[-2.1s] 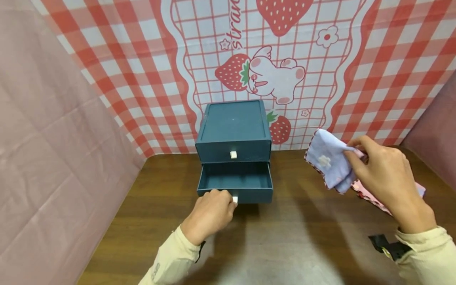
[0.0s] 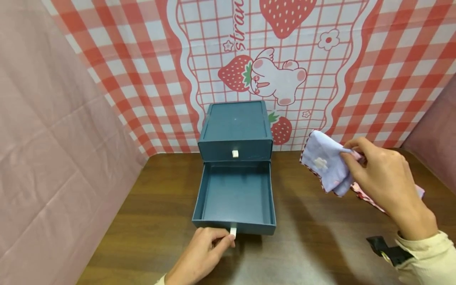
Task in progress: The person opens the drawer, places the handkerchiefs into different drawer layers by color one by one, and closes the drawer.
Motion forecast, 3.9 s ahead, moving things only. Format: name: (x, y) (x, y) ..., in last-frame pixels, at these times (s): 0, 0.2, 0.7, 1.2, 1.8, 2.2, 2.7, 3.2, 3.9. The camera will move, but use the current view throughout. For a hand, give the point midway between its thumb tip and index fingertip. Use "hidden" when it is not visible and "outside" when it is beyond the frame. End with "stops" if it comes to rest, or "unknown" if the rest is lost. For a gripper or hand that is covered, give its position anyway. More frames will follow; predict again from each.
teal middle drawer: (235, 199) (235, 200) (237, 202) (236, 202) (233, 201) (233, 201) (233, 204) (233, 207) (232, 218)
lavender handkerchief: (328, 163) (328, 163) (325, 163) (324, 164) (301, 167) (270, 166) (247, 175) (238, 185) (228, 198)
right hand: (348, 151) (348, 152) (347, 152) (348, 152) (322, 156) (291, 155) (269, 165) (257, 172) (243, 183)

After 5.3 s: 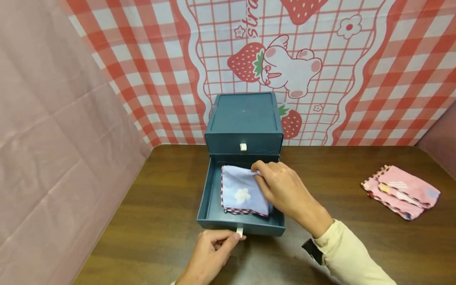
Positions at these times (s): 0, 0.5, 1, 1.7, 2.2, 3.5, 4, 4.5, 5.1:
teal middle drawer: (239, 217) (239, 218) (240, 222) (240, 223) (240, 222) (238, 213) (240, 216) (243, 207) (241, 196)
lavender handkerchief: (244, 191) (248, 192) (244, 197) (242, 197) (243, 195) (259, 187) stops
left hand: (247, 237) (247, 236) (247, 236) (247, 236) (247, 237) (242, 227) (247, 229) (253, 219) (251, 208)
right hand: (256, 173) (258, 172) (257, 176) (253, 191) (255, 196) (314, 182) (347, 176) (385, 166) (393, 167)

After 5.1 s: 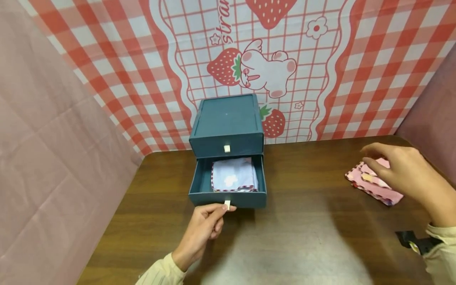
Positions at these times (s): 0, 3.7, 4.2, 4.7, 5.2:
teal middle drawer: (228, 196) (230, 164) stops
left hand: (236, 206) (238, 183) (237, 194) (239, 195) (238, 199)

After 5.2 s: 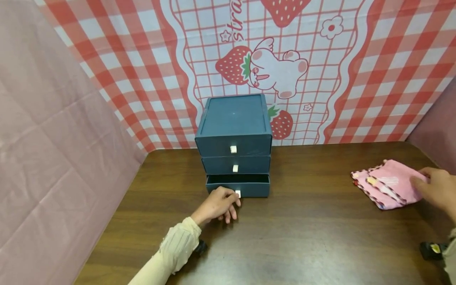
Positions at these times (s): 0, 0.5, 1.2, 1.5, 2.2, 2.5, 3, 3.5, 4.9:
teal bottom drawer: (238, 186) (238, 187) (237, 190) (238, 192) (237, 198) (237, 201) (235, 207) (235, 210) (235, 213)
pink handkerchief: (389, 184) (391, 179) (395, 167) (394, 165) (393, 164) (392, 164) (388, 161) (373, 162) (313, 186)
left hand: (243, 201) (243, 203) (241, 209) (242, 213) (242, 227) (241, 232) (239, 244) (239, 251) (239, 257)
right hand: (419, 177) (418, 165) (417, 153) (419, 150) (414, 150) (412, 150) (411, 144) (396, 143) (332, 176)

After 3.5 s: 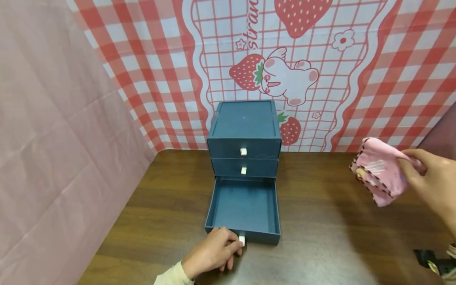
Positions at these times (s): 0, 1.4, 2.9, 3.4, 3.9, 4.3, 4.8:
teal bottom drawer: (244, 211) (243, 214) (243, 218) (244, 223) (243, 227) (244, 223) (245, 217)
pink handkerchief: (380, 170) (313, 186) (249, 191) (236, 200) (234, 208) (236, 214) (246, 214)
left hand: (246, 250) (246, 256) stops
right hand: (403, 152) (341, 181) (275, 192) (259, 201) (252, 206) (251, 208) (256, 201)

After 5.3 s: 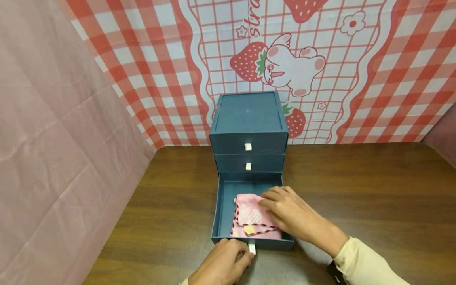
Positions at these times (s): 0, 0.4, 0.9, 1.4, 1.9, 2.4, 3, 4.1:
teal bottom drawer: (252, 215) (252, 215) (252, 214) (252, 214) (253, 212) (253, 209) (252, 201) (251, 187)
pink handkerchief: (255, 216) (255, 214) (256, 210) (256, 210) (270, 204) stops
left hand: (255, 260) (256, 259) (258, 258) (258, 256) (260, 254) (258, 249) (255, 226) (253, 199)
right hand: (266, 205) (265, 204) (265, 200) (265, 211) (310, 226) (368, 241) (355, 240) (288, 197)

